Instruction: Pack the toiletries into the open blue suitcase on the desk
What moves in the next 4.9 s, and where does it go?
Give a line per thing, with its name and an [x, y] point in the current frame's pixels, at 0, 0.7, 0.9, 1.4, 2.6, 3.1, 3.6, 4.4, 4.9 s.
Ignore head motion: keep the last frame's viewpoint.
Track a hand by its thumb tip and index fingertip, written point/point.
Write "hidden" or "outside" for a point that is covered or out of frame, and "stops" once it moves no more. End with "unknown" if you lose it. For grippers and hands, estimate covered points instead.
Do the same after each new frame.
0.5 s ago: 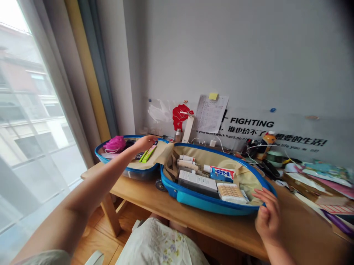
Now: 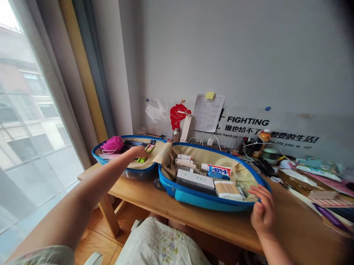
green and pink slim pack: [146, 152] [147, 154] [167, 137] [195, 174] stops
green and pink slim pack: [145, 154] [145, 154] [145, 154] [145, 154] [147, 151] [147, 149] [148, 147] [197, 179] [194, 178]
left hand: [149, 154]/[146, 152] [152, 151]/[149, 152] [163, 146]/[161, 145] [186, 175]/[187, 171] [147, 154]/[144, 152] [147, 155]/[144, 152] [151, 152]/[146, 154] [184, 179]/[185, 173] [160, 146]/[159, 144]

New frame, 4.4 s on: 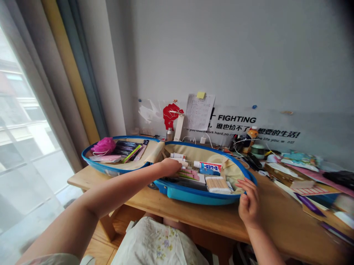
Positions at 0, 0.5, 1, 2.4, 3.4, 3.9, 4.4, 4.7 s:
green and pink slim pack: [132, 153] [135, 151] [136, 149] [187, 181] [183, 179] stops
pink bath pouf: [104, 146] [104, 146] [104, 146] [104, 146] [106, 144] [106, 146] [116, 129] [169, 128]
left hand: [177, 177]/[178, 171] [152, 146]/[151, 144] [137, 154]/[135, 151] [182, 181]/[184, 176] [111, 144]/[109, 138] [102, 147]/[100, 147] [113, 129]/[112, 127] [158, 132]/[159, 127]

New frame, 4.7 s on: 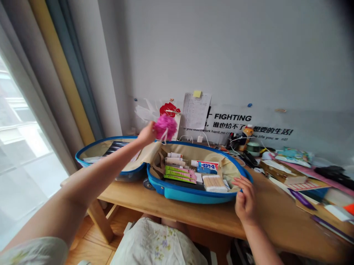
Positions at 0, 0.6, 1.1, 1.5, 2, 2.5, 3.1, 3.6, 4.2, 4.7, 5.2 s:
pink bath pouf: [165, 127] [214, 160] [218, 164] [214, 165] stops
pink oval hairbrush: [104, 159] [104, 159] [104, 159] [104, 159] [110, 159] [114, 160] [187, 175] [179, 174] [177, 177] stops
white plastic packet: [92, 159] [92, 159] [92, 159] [92, 159] [92, 159] [92, 159] [92, 159] [92, 159] [92, 159] [106, 161] [125, 144]
left hand: [154, 131]/[155, 127] [206, 156]/[209, 154] [214, 169]/[215, 163] [190, 157]/[196, 149] unknown

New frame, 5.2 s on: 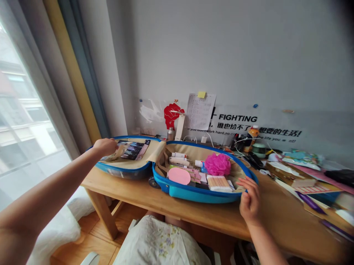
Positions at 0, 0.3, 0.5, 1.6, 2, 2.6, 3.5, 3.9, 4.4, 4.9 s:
white plastic packet: [131, 144] [145, 132] [183, 146] [199, 165] stops
dark toothbrush multipack: [133, 150] [133, 150] [133, 150] [133, 150] [133, 150] [136, 147] [138, 144] [157, 145] [181, 164] [179, 164]

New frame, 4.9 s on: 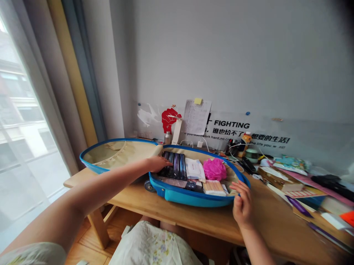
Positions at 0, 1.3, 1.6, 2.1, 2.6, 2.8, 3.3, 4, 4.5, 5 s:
blue suitcase: [168, 176] [168, 174] [181, 174] [196, 177] [197, 179] [200, 177] stops
dark toothbrush multipack: [175, 168] [179, 169] [179, 169] [213, 175] [211, 175] [212, 175] [219, 171] [159, 153] [153, 158] [151, 158]
left hand: [159, 169]/[171, 165] [130, 176]/[133, 176] [152, 182]/[155, 181] [170, 188]/[177, 184] [129, 173]/[133, 164] [130, 173]/[135, 166] stops
right hand: [237, 196]/[229, 187] [248, 198]/[239, 192] [270, 196]/[264, 195] [221, 175]/[225, 175] [216, 177]/[224, 175] [216, 177]/[223, 175] [224, 167]/[230, 160] [166, 151]/[163, 143] [158, 157]/[158, 154] [154, 170]/[155, 155]

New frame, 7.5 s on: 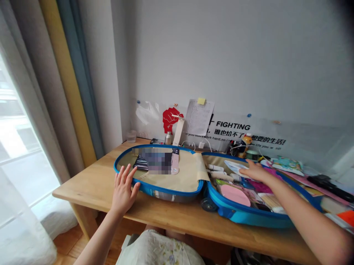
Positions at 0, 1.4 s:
white plastic packet: [237, 169] [139, 173]
right hand: [237, 168]/[241, 157] [144, 183]/[139, 174]

